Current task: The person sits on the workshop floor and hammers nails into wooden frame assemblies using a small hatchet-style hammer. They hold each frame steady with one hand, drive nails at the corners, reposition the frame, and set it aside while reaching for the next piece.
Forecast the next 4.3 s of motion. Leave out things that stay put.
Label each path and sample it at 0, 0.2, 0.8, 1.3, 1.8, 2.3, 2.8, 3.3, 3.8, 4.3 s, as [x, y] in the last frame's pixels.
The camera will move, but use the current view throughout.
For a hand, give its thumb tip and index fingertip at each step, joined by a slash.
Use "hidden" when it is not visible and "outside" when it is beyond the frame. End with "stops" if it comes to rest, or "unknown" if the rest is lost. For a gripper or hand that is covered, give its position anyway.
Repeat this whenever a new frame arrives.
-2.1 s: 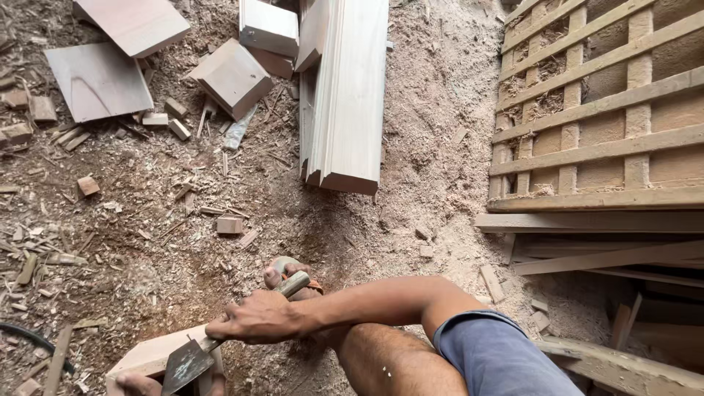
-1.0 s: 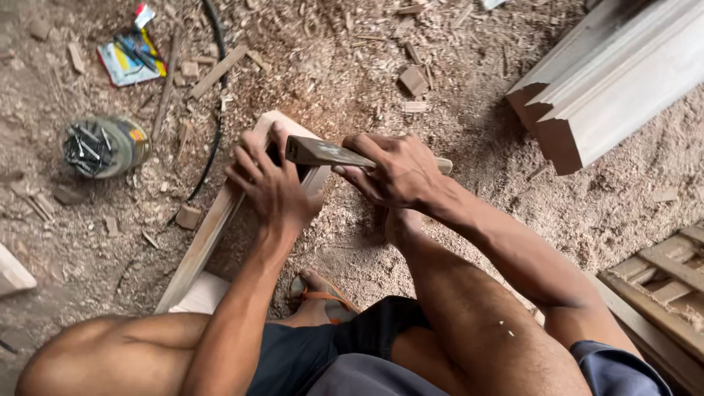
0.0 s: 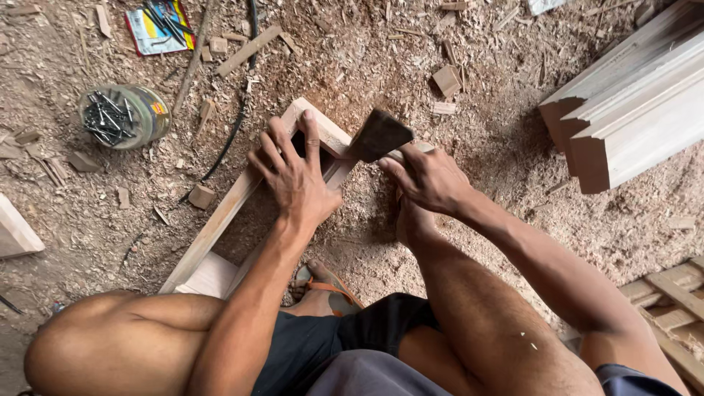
small hatchet with wooden handle: [394, 145] [417, 143] [421, 91] [457, 66] [382, 150] [413, 110] [374, 167] [431, 89] [392, 125] [393, 131]
long wooden box frame: [259, 215] [265, 207] [271, 188] [271, 189] [265, 194] [261, 203] [257, 208] [268, 179] [279, 161] [273, 165]
left hand: [336, 188]/[303, 109] [334, 188]/[304, 112] [334, 182]/[305, 112] [333, 188]/[301, 118] [328, 190]/[298, 122] [330, 197]/[300, 128] [324, 202]/[289, 134] [340, 164]/[304, 88] [345, 159]/[306, 87] [342, 152]/[304, 83]
right hand: [383, 163]/[390, 154] [405, 165]/[414, 170] [418, 116]/[429, 120] [434, 85]/[442, 69] [403, 153]/[395, 142] [404, 153]/[406, 132] [400, 167]/[406, 163] [422, 135]/[427, 128] [407, 148]/[411, 139] [402, 156]/[408, 148]

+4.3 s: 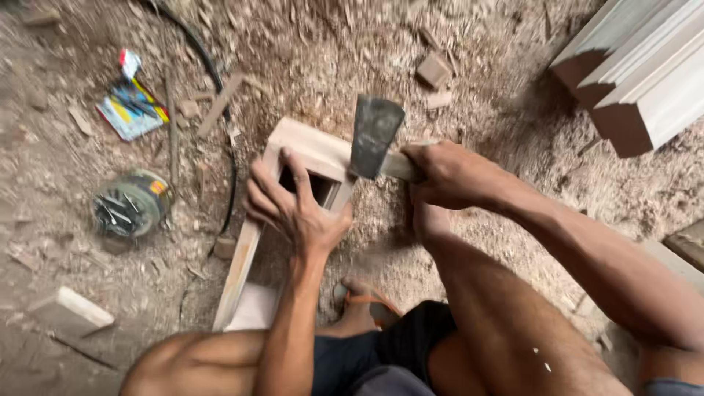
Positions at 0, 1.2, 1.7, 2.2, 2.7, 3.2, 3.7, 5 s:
small hatchet with wooden handle: [393, 157] [386, 149] [382, 116] [378, 120] [381, 114] [388, 144] [378, 122] [388, 156]
long wooden box frame: [280, 231] [235, 286] [231, 263] [230, 273] [243, 284] [255, 286] [258, 286] [245, 289]
left hand: [345, 190]/[286, 145] [329, 227]/[251, 207] [324, 228]/[255, 197] [318, 224]/[252, 199] [315, 226]/[264, 199] [329, 218]/[276, 193] [336, 210]/[279, 191] [328, 217]/[259, 203]
right hand: [408, 182]/[412, 170] [391, 185]/[397, 173] [389, 154]/[393, 143] [393, 152]/[396, 140] [396, 158]/[399, 144] [402, 175]/[403, 159] [389, 155]/[391, 144] [314, 128]/[345, 132]

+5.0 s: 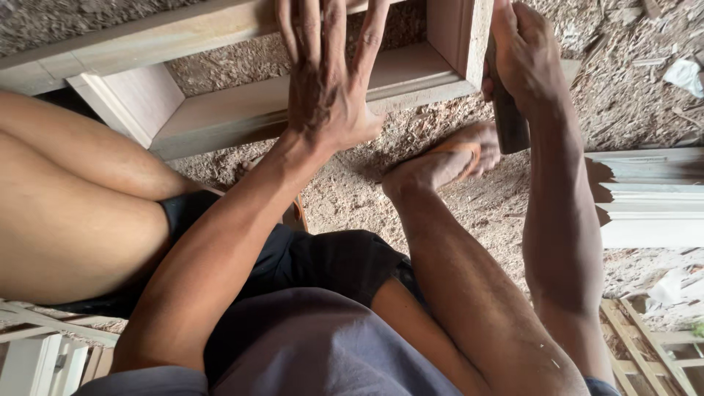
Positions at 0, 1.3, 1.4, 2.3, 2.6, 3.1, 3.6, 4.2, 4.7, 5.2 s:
small hatchet with wooden handle: [508, 110] [530, 39] [517, 36] [507, 28] [500, 44] [512, 48] [513, 44] [510, 32] [515, 40] [516, 50]
long wooden box frame: [253, 72] [197, 106] [196, 84] [409, 81] stops
left hand: [374, 96]/outside [112, 92]/[124, 49] [147, 84]/[150, 41] outside outside outside outside outside outside outside
right hand: [501, 5]/[494, 46] [508, 35]/[491, 50] [503, 40]/[493, 58] [494, 35]/[485, 57] [490, 46]/[480, 52] [500, 49]/[492, 37] [498, 46]/[490, 42] [496, 39]/[484, 60] [498, 40]/[486, 42] [503, 45]/[493, 49]

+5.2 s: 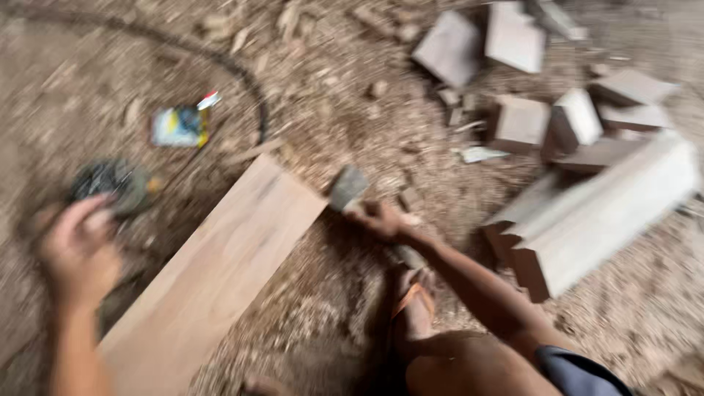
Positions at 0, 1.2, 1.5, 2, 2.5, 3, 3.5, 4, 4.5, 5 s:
small hatchet with wooden handle: [355, 206] [332, 128] [296, 158] [306, 144] [385, 137] [402, 123] [404, 136] [451, 73] [438, 118] [404, 169]
long wooden box frame: [209, 286] [209, 286] [209, 286] [209, 286] [158, 332] [181, 363] [172, 357] [165, 369] [164, 363] [172, 360]
left hand: [99, 210]/[97, 205] [261, 162]/[258, 158] [259, 162]/[260, 152] [260, 164]/[260, 156] [158, 273]/[151, 316] [202, 281]/[195, 319] [237, 197]/[248, 237] [243, 197]/[241, 213] [240, 199]/[249, 237] [245, 203]/[252, 242]
right hand: [340, 209]/[349, 213] [314, 164]/[327, 140] [300, 171]/[308, 149] [318, 165]/[326, 159] [374, 160]/[384, 168] [386, 151]/[400, 160] [365, 171]/[366, 158] [371, 155]/[367, 157] [359, 153]/[359, 153] [338, 185]/[333, 167]

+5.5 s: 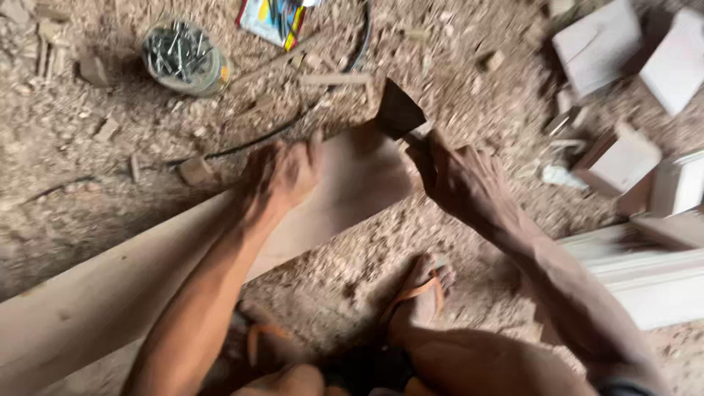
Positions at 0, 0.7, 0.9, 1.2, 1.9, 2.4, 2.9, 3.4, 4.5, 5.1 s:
small hatchet with wooden handle: [409, 123] [391, 177] [393, 170] [394, 167] [430, 160] [494, 197] [438, 208] [442, 196] [560, 223] [434, 199]
long wooden box frame: [192, 264] [175, 255] [175, 255] [175, 255] [175, 255] [175, 255] [175, 255] [178, 264] [189, 266] [194, 263]
left hand: [314, 131]/[304, 174] [234, 96]/[231, 100] [160, 71]/[156, 70] [158, 75]/[156, 75] [342, 156]/[343, 150] [413, 191]/[398, 178] [412, 192]/[400, 184] [354, 128]/[339, 153] [360, 117]/[344, 136] [367, 126]/[352, 151]
right hand: [425, 160]/[429, 140] [397, 199]/[407, 198] [404, 195]/[410, 187] [401, 196]/[404, 191] [421, 189]/[422, 196] [472, 226]/[477, 227] [436, 225]/[448, 218] [451, 225]/[454, 201] [467, 220]/[462, 211] [451, 231]/[457, 208]

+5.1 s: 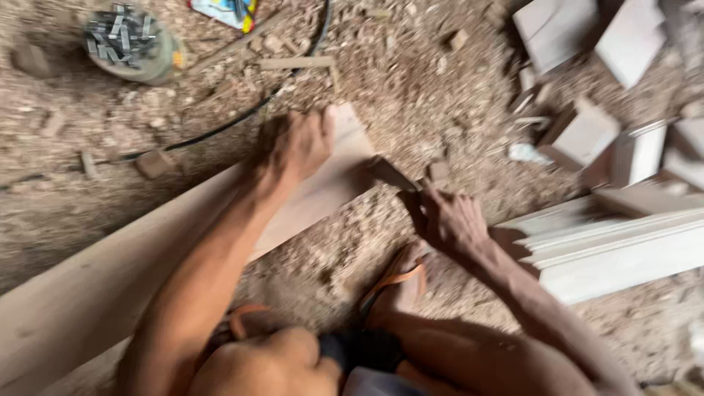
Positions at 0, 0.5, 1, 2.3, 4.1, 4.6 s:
small hatchet with wooden handle: [404, 181] [433, 200] [429, 195] [391, 227] stops
long wooden box frame: [160, 259] [164, 261] [166, 256] [173, 177] hidden hidden
left hand: [329, 109]/[317, 137] [328, 116]/[319, 134] [311, 241]/[272, 185] [110, 175]/[129, 125] unknown
right hand: [421, 212]/[426, 189] [418, 204]/[423, 186] [419, 215]/[423, 224] [380, 238]/[387, 250] [379, 234]/[387, 244] [382, 232]/[387, 241]

